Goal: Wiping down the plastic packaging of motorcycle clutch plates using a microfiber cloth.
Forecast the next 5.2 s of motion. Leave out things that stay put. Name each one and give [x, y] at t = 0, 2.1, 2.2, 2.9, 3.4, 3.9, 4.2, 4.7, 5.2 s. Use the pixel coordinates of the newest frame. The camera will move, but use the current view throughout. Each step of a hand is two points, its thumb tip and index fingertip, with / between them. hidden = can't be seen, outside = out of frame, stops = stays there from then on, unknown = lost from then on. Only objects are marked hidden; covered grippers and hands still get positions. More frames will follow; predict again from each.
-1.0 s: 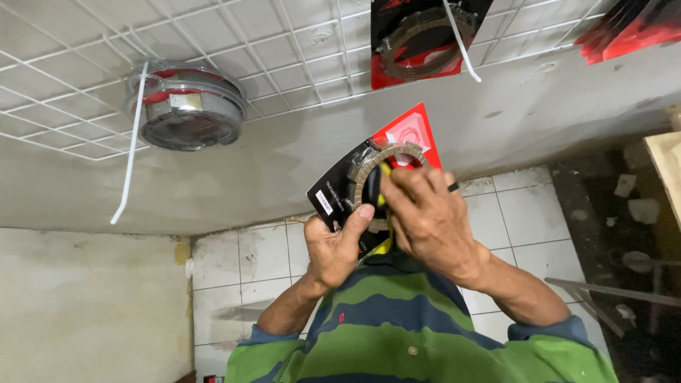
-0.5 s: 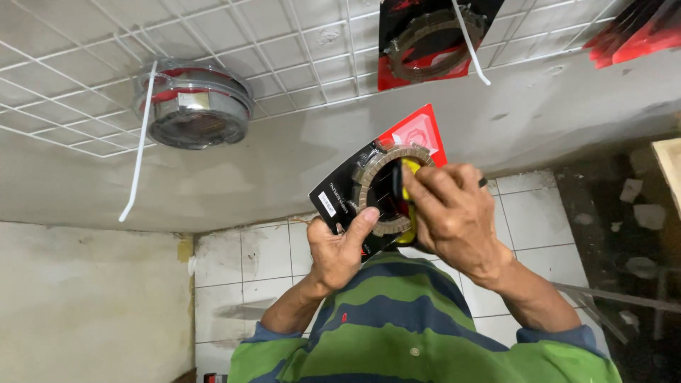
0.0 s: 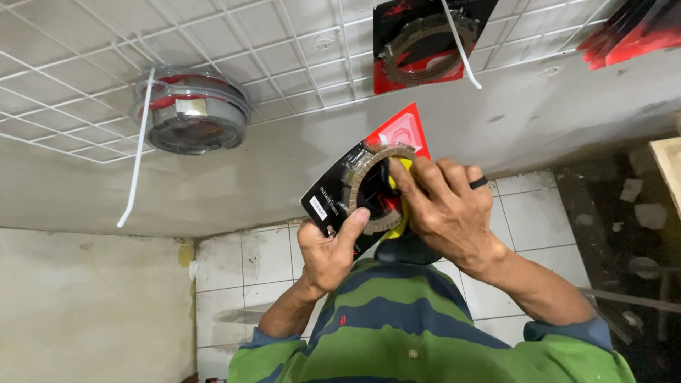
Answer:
red and black clutch plate package: [372, 183] [351, 170] [367, 162] [390, 137] [376, 149] [358, 164] [362, 164] [364, 163] [341, 159]
yellow and gray microfiber cloth: [400, 213] [414, 171] [403, 166] [412, 147] [403, 141] [379, 150] [394, 136] [399, 134] [397, 127]
left hand: [370, 206]/[366, 229] [361, 195]/[359, 191] [382, 191]/[380, 188] [399, 169]/[402, 193] [383, 176]/[385, 201] [373, 179]/[368, 202] [364, 187]/[358, 212] [370, 190]/[361, 219] [339, 182]/[344, 198]
right hand: [406, 182]/[391, 158] [430, 191]/[410, 174] [405, 195]/[387, 179] [419, 185]/[408, 175] [399, 168]/[395, 163] [369, 154]/[365, 145] [371, 147]/[381, 135] [371, 156]/[383, 133] [370, 150]/[376, 136]

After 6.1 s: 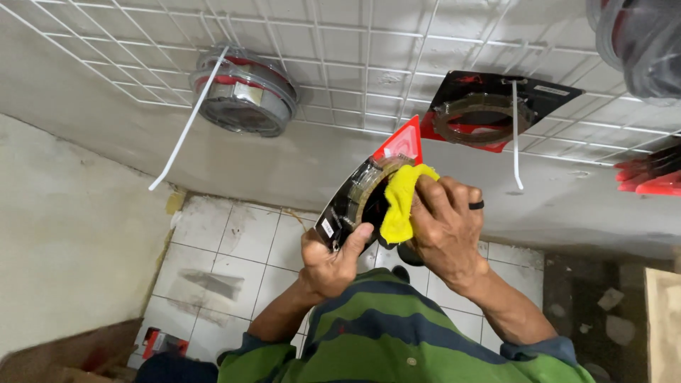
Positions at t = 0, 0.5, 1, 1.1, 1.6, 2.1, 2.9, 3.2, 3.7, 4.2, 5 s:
red and black clutch plate package: [378, 194] [374, 184] [381, 182] [372, 183] [373, 182] [379, 182] [380, 186] [381, 185] [373, 185] [385, 187] [396, 200]
yellow and gray microfiber cloth: [401, 204] [385, 230] [388, 216] [398, 199] [397, 208] [392, 217] [402, 214] [394, 218] [391, 226] [391, 235] [408, 238]
left hand: [383, 221]/[372, 235] [375, 212]/[366, 235] [371, 216]/[367, 227] [377, 207]/[364, 227] [370, 208]/[360, 230] [373, 217]/[367, 221] [380, 212]/[369, 227] [376, 217]/[365, 228] [369, 211]/[362, 233] [382, 220]/[370, 238] [399, 227]/[387, 245]
right hand: [401, 204]/[402, 192] [379, 229]/[389, 213] [383, 217]/[386, 207] [400, 193]/[398, 183] [382, 221]/[388, 205] [379, 225]/[387, 206] [383, 229]/[392, 209] [382, 229]/[390, 210] [384, 229]/[392, 215] [383, 238]/[392, 215] [393, 240]/[400, 229]

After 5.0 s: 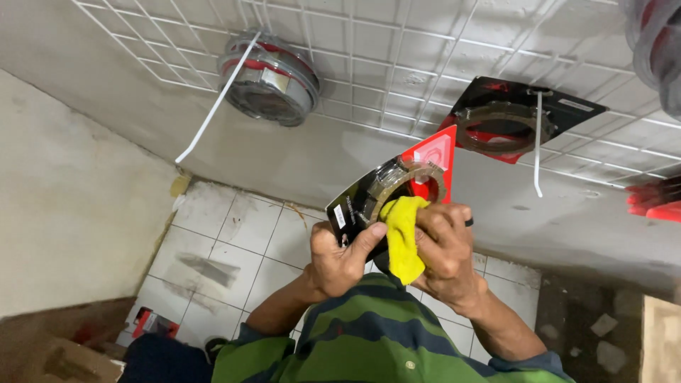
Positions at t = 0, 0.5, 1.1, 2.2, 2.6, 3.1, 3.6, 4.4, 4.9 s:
red and black clutch plate package: [396, 195] [399, 203] [396, 215] [407, 209] [396, 208] [400, 214] [403, 210] [401, 207] [393, 203]
yellow and gray microfiber cloth: [403, 235] [409, 244] [409, 238] [410, 252] [411, 239] [419, 235] [416, 252] [423, 241] [416, 219]
left hand: [395, 222]/[382, 239] [404, 229]/[390, 250] [399, 237]/[383, 263] [405, 238]/[389, 264] [397, 231]/[378, 259] [397, 236]/[379, 267] [401, 235]/[383, 262] [398, 233]/[378, 265] [395, 229]/[375, 260]
right hand: [388, 235]/[396, 226] [394, 248]/[400, 233] [391, 249]/[403, 226] [398, 252]/[404, 235] [402, 240]/[411, 230] [401, 244]/[412, 224] [401, 252]/[410, 235] [403, 241]/[412, 228] [426, 210]/[418, 199]

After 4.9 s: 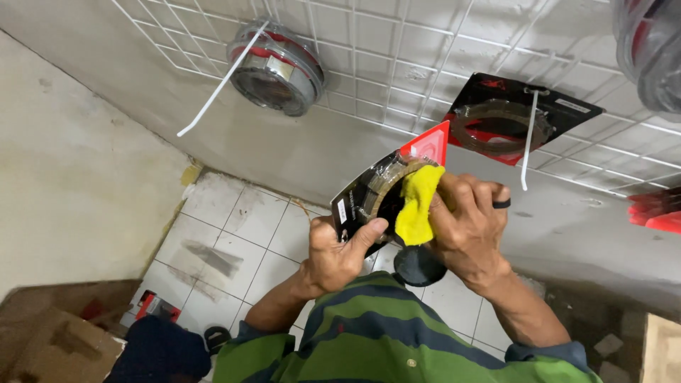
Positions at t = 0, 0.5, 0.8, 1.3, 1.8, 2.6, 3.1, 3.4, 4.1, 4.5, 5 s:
red and black clutch plate package: [393, 191] [393, 193] [391, 191] [390, 192] [388, 190] [390, 199] [400, 197] [413, 196] [450, 232] [492, 244] [564, 267]
yellow and gray microfiber cloth: [416, 212] [414, 214] [411, 219] [414, 221] [420, 215] [411, 211] [431, 210] [420, 231] [464, 257] [495, 270] [555, 307]
left hand: [392, 216]/[371, 247] [392, 218]/[375, 244] [388, 217]/[375, 246] [386, 217]/[374, 242] [392, 210]/[373, 235] [388, 220]/[374, 238] [389, 221]/[376, 239] [404, 223]/[390, 243] [450, 256]/[431, 276] [484, 278]/[483, 276] [558, 294]/[538, 315]
right hand: [425, 204]/[419, 193] [405, 206]/[414, 198] [393, 227]/[403, 216] [395, 230]/[404, 214] [418, 205]/[421, 197] [398, 188]/[413, 185] [417, 214]/[429, 199] [401, 233]/[415, 215] [454, 242]/[455, 237] [470, 277]/[476, 261] [527, 306]/[531, 295]

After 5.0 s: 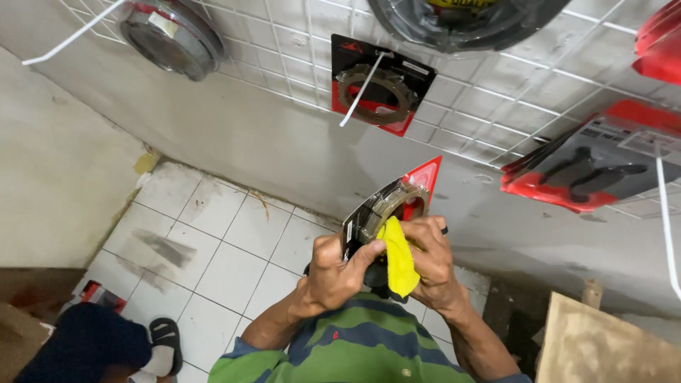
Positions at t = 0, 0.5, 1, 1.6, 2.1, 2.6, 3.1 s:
red and black clutch plate package: [393, 213] [448, 221] [444, 215] [435, 220] [425, 216] [412, 224] [412, 210]
yellow and gray microfiber cloth: [398, 256] [453, 261] [441, 265] [450, 246] [439, 246] [436, 230] [476, 205]
left hand: [384, 237]/[367, 258] [444, 250]/[434, 264] [436, 256]/[431, 256] [421, 254]/[415, 264] [412, 248]/[407, 258] [423, 243]/[410, 257] [397, 231]/[385, 251]
right hand: [374, 254]/[379, 246] [444, 257]/[441, 246] [434, 256]/[439, 245] [425, 247]/[434, 235] [425, 246]/[429, 231] [418, 228]/[428, 213] [471, 197]/[465, 198]

